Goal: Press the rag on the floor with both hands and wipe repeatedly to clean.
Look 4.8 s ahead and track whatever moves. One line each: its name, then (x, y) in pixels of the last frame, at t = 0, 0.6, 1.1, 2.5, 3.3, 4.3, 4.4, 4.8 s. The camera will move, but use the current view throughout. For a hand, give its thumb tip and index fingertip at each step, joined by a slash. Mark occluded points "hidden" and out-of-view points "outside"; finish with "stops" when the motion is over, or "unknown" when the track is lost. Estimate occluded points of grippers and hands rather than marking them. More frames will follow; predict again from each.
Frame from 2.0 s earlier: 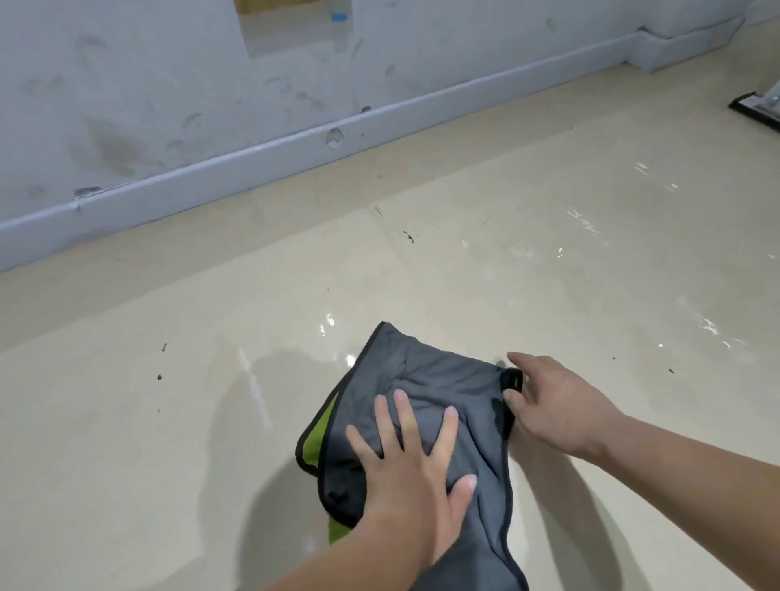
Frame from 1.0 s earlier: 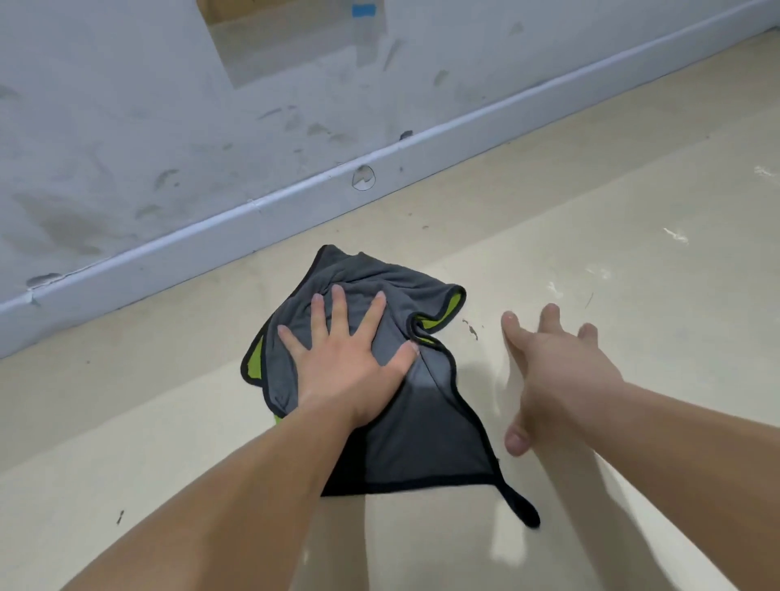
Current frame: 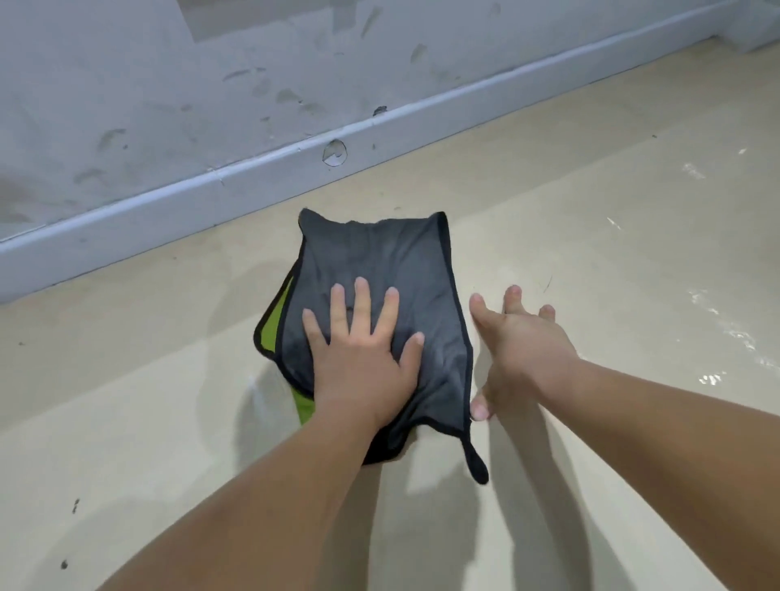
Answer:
gray and green rag: (372, 331) (497, 452) (755, 487) (556, 322) (484, 188) (690, 337) (714, 386) (736, 389)
left hand: (416, 330)/(392, 285) (573, 459)/(520, 405) outside/(739, 447) (601, 315)/(555, 268) (526, 163)/(481, 146) (771, 373)/(733, 314) outside/(749, 372) outside
right hand: (472, 421)/(471, 293) (635, 406)/(600, 371) outside (651, 324)/(619, 225) (611, 306)/(593, 208) outside/(775, 322) outside outside

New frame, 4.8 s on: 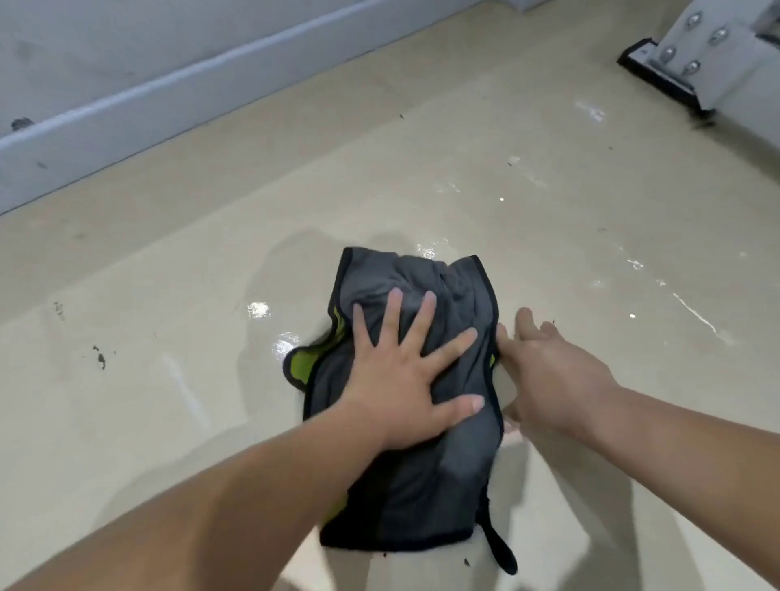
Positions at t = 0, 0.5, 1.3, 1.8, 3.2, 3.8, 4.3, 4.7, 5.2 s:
gray and green rag: (405, 396) (505, 445) (698, 501) outside outside (730, 417) (729, 405) outside outside
left hand: (482, 394)/(473, 324) (606, 481)/(572, 395) (655, 493)/(648, 427) (701, 504)/(714, 438) (761, 446)/(745, 388) (755, 445)/(763, 392) outside outside outside
right hand: (504, 420)/(492, 324) (611, 436)/(585, 364) (661, 513)/(639, 432) outside outside outside outside outside outside

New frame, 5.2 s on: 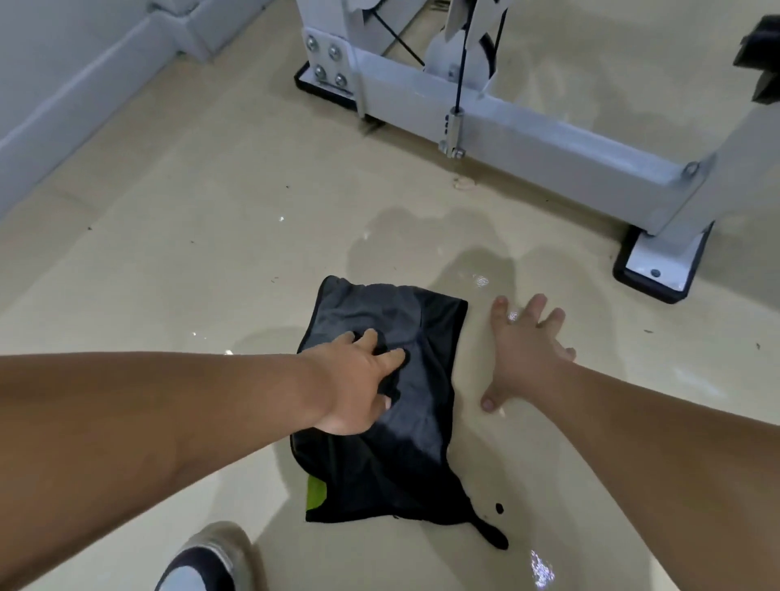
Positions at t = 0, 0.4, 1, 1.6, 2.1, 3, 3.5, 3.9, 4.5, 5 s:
gray and green rag: (381, 400) (401, 316) (290, 228) (243, 255) (207, 372) (135, 248) (148, 200) (316, 214) (179, 216) (131, 164)
left hand: (390, 395)/(405, 344) (454, 332)/(459, 273) (323, 235)/(326, 197) (279, 262)/(278, 224) (237, 389)/(238, 341) (184, 228)/(164, 198) (195, 170)/(177, 153) (378, 242)/(385, 205) (206, 214)/(207, 183) (159, 149)/(152, 127)
right hand: (482, 414)/(502, 295) (483, 408)/(504, 292) (408, 271)/(414, 263) (350, 300)/(351, 240) (319, 302)/(316, 300) (249, 276)/(236, 181) (253, 270)/(254, 172) (365, 238)/(344, 225) (235, 254)/(256, 174) (228, 255)/(231, 172)

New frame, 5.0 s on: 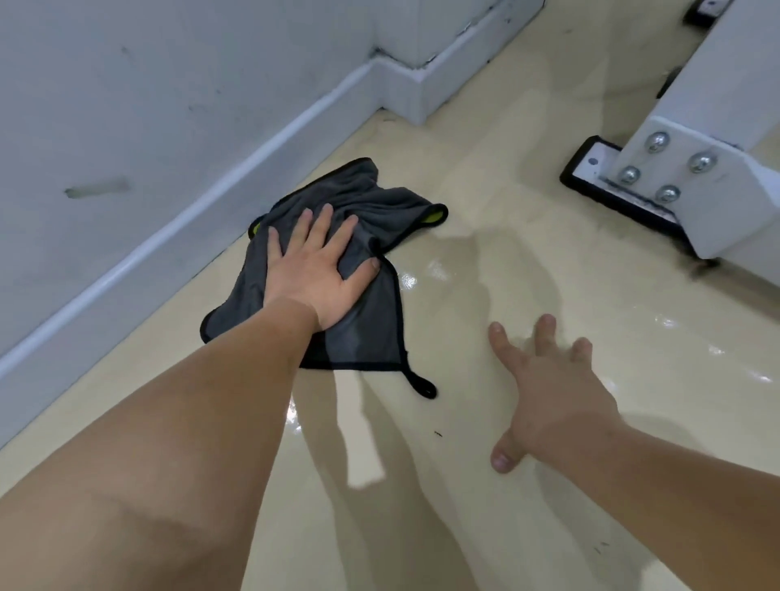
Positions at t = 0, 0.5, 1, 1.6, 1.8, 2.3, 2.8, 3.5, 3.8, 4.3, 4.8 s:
gray and green rag: (323, 268) (395, 266) (615, 462) outside outside outside outside outside outside outside outside
left hand: (374, 257)/(352, 213) (474, 275)/(452, 233) (740, 518)/(701, 434) outside outside outside outside outside outside outside unknown
right hand: (497, 466)/(492, 314) (494, 432)/(503, 313) outside outside outside outside outside unknown

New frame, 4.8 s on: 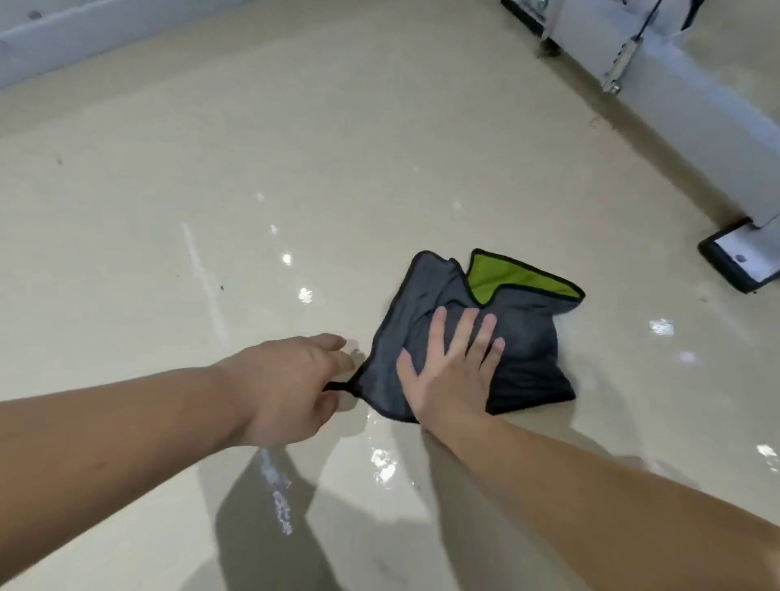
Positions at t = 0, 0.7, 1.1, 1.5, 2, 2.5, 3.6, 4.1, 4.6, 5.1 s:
gray and green rag: (469, 341) (245, 433) (289, 521) (61, 526) outside outside outside outside outside outside
left hand: (341, 387)/(360, 368) (306, 459)/(323, 395) outside/(364, 564) (109, 570)/(134, 505) outside (61, 430)/(57, 381) outside outside outside outside
right hand: (406, 352)/(446, 310) (331, 425)/(334, 433) (339, 530)/(349, 544) (92, 520)/(94, 484) outside (68, 415)/(80, 410) outside outside outside outside

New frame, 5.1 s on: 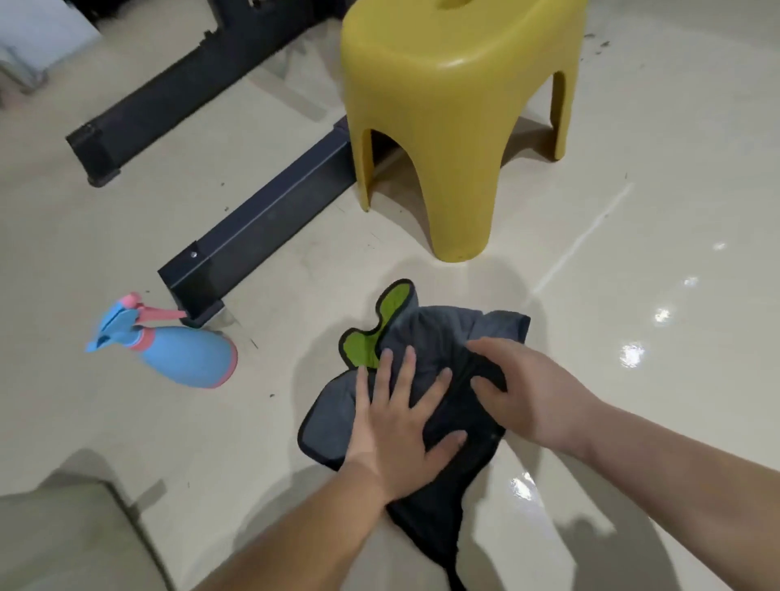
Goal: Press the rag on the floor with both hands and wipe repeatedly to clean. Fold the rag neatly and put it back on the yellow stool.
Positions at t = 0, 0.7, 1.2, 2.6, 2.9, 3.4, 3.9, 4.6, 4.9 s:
gray and green rag: (417, 408) (445, 368) (679, 494) outside outside (748, 463) outside outside outside
left hand: (461, 429)/(442, 368) (505, 353)/(457, 326) (752, 505)/(719, 466) (673, 381)/(717, 357) (615, 498)/(623, 499) (645, 406)/(634, 388) (686, 351)/(690, 343) (651, 506)/(648, 489) (616, 453)/(627, 452)
right hand: (481, 382)/(464, 375) (571, 332)/(553, 331) outside outside outside outside outside outside outside

